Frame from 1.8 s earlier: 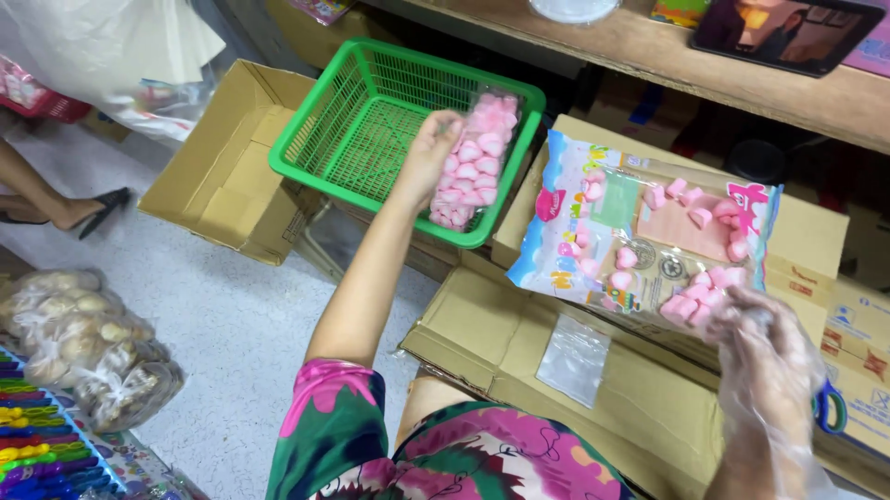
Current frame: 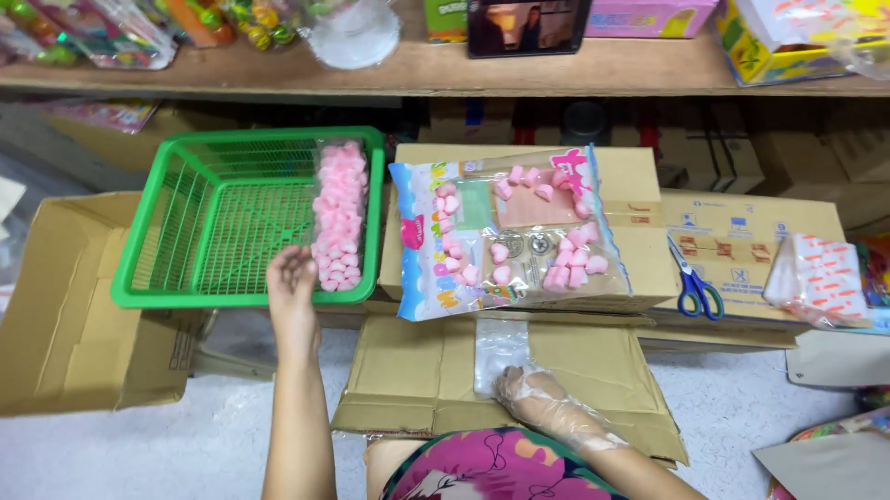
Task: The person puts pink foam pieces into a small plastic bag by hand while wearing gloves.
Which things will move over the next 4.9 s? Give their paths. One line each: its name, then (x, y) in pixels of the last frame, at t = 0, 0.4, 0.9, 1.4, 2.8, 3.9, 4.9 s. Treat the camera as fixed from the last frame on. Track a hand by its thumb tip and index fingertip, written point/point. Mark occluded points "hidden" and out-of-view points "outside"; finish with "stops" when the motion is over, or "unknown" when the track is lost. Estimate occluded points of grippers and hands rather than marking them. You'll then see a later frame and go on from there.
small clear plastic bag: (501, 357) (502, 358) (504, 367) (508, 378) (506, 379) (477, 375) (481, 361)
left hand: (313, 265)/(296, 249) (432, 333)/(429, 320) (499, 378)/(504, 370) (522, 383)/(519, 378) (534, 399)/(516, 391) (448, 370)/(453, 367) (448, 360)/(469, 353)
right hand: (521, 377)/(513, 376) (502, 402)/(513, 392) (546, 370)/(552, 380) (521, 400)/(522, 361) (532, 388)/(536, 385) (560, 286)/(555, 255) (536, 250)/(547, 224)

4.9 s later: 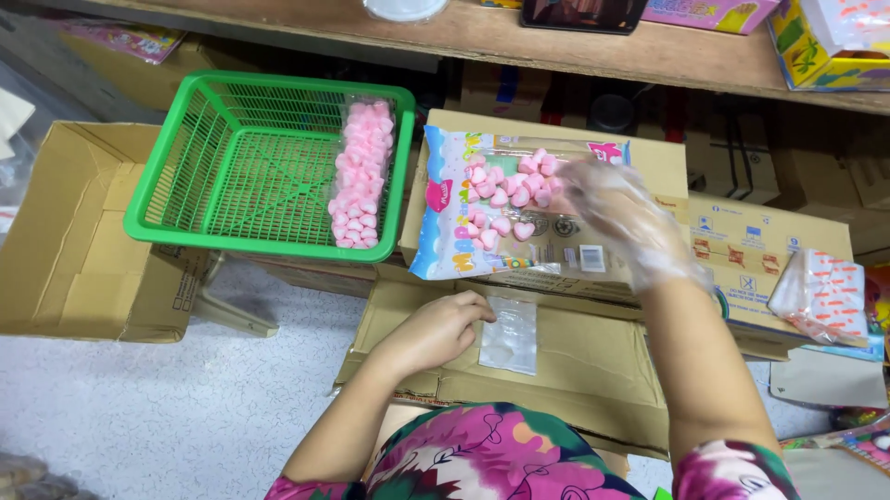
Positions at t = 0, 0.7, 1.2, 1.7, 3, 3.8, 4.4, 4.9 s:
small clear plastic bag: (501, 331) (544, 229) (561, 223) (564, 227) (570, 278) stops
handful of pink foam hearts: hidden (554, 198) (573, 200) (571, 205) (547, 279) (542, 276) (540, 283) (539, 273)
left hand: (469, 326)/(489, 321) (510, 243)/(530, 216) (546, 229)/(559, 217) (558, 235)/(568, 207) (545, 279)/(545, 244) (539, 262)/(538, 250) (533, 292)/(534, 251) (537, 268)/(534, 256)
right hand: (565, 229)/(578, 204) (547, 206)/(542, 200) (566, 194)/(573, 180) (577, 200)/(579, 182) (576, 289)/(569, 271) (575, 300)/(559, 272) (576, 294)/(563, 269) (578, 291)/(568, 286)

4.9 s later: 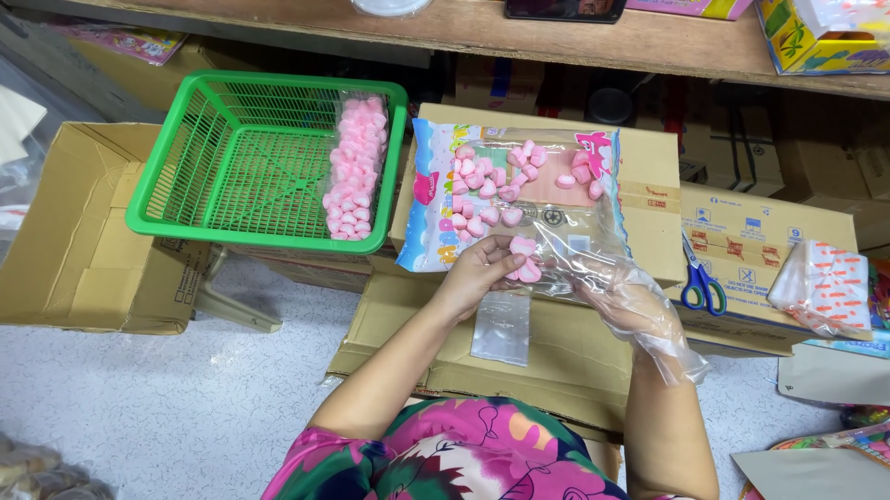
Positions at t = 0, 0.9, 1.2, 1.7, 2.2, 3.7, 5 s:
small clear plastic bag: (548, 264) (538, 266) (539, 266) (541, 266) (540, 262) (529, 246) (435, 256)
handful of pink foam hearts: (523, 261) (513, 259) (518, 261) (519, 260) (520, 256) (503, 247) (429, 249)
left hand: (522, 257)/(520, 245) (510, 282)/(517, 240) (508, 277)/(516, 241) (512, 268)/(514, 240) (518, 258)/(518, 236) (525, 271)/(514, 232) (398, 232)/(434, 215)
right hand: (559, 276)/(551, 273) (551, 285)/(539, 251) (556, 288)/(542, 264) (551, 291)/(533, 271) (556, 277)/(547, 279) (589, 246)/(554, 220) (517, 198)/(519, 187)

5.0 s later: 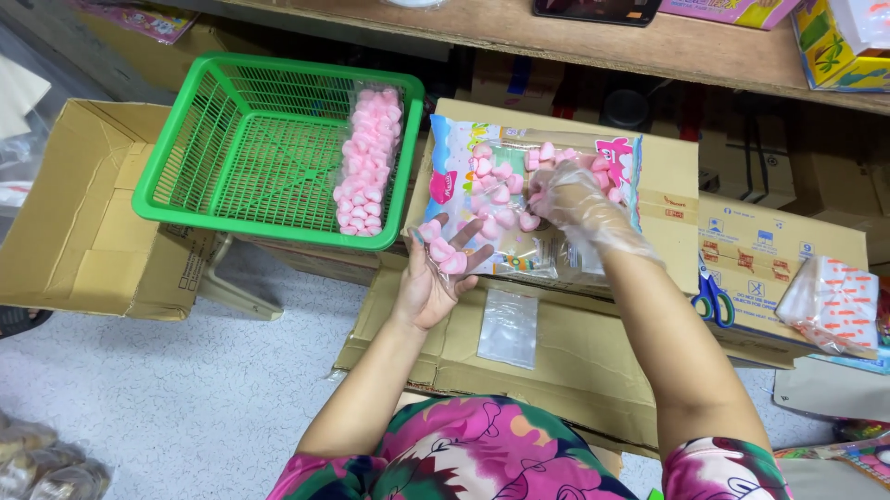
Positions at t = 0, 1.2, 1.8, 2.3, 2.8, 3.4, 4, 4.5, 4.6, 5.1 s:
small clear plastic bag: (448, 256) (535, 254) (553, 296) (553, 292) (555, 291) (551, 293) stops
handful of pink foam hearts: (442, 249) (506, 269) (528, 295) (528, 291) (531, 291) (528, 291) stops
handful of pink foam hearts: (540, 194) (528, 253) (554, 299) (553, 296) (555, 302) (552, 305) (552, 305) (550, 286) stops
left hand: (411, 230)/(448, 215) (518, 267)/(522, 246) (543, 273)/(553, 282) (549, 280)/(550, 277) (553, 282)/(552, 276) (552, 277)/(553, 285) (551, 273)/(543, 273) (551, 272)/(543, 265) (551, 276)/(544, 264) (558, 276)/(550, 269)
right hand: (531, 199)/(534, 188) (564, 254)/(558, 246) (572, 300)/(557, 291) (581, 290)/(561, 285) (582, 299)/(570, 298) (583, 298)/(571, 299) (562, 315)/(564, 296) (569, 280)/(578, 276) (568, 285)/(579, 281) (580, 295)/(569, 282)

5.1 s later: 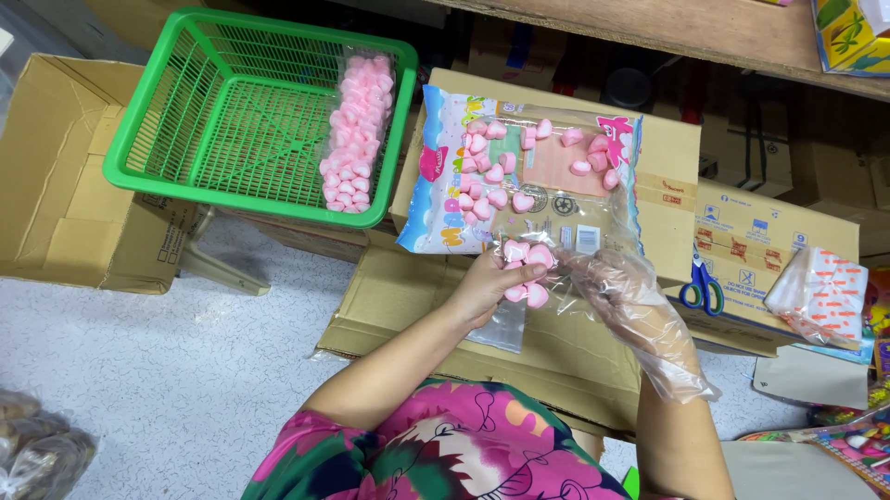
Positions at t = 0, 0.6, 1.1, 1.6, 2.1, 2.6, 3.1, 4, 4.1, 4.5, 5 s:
small clear plastic bag: (541, 275) (538, 275) (488, 250) (402, 240) (426, 239) (461, 229) (491, 230) (525, 246) stops
handful of pink foam hearts: (517, 274) (515, 272) (466, 251) (394, 235) (416, 234) (434, 235) (459, 239) (490, 249) stops
handful of pink foam hearts: (538, 272) (534, 272) (481, 257) (409, 247) (431, 248) (453, 246) hidden hidden hidden hidden hidden
handful of pink foam hearts: hidden hidden (491, 196) (487, 192) (484, 195) (544, 161) (509, 218) (553, 243) (561, 246) (559, 260) (546, 276)
left hand: (553, 262)/(545, 255) (540, 262)/(540, 249) (477, 235)/(483, 222) (375, 215)/(407, 208) (392, 213)/(432, 209) (415, 214)/(447, 204) (479, 230)/(476, 207) (527, 259)/(511, 217) (527, 261)/(510, 219) (524, 260)/(523, 224) (524, 259)/(522, 223)
right hand: (575, 283)/(563, 269) (595, 323)/(561, 290) (614, 226)/(593, 214) (493, 190)/(497, 160) (478, 188)/(481, 176) (530, 175)/(532, 144) (555, 207)/(552, 201) (551, 248)/(548, 233) (556, 255)/(553, 241) (585, 269)/(565, 250) (572, 272)/(569, 266)

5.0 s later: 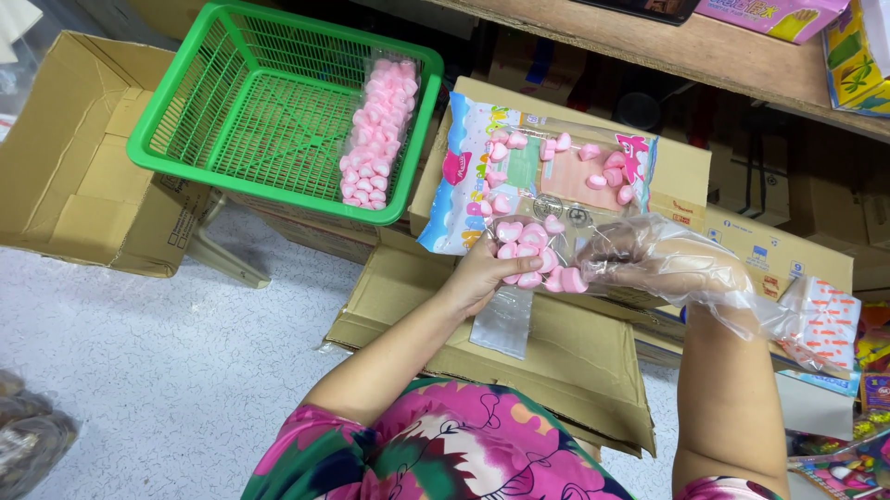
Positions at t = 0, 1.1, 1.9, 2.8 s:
handful of pink foam hearts: (565, 279) (557, 261) stops
left hand: (542, 263)/(540, 229) (551, 272)/(532, 218) (531, 247)/(536, 239) (536, 250)/(538, 247)
right hand: (590, 277)/(585, 272) (585, 247)/(587, 244) (581, 231)/(587, 218) (571, 249)/(580, 233)

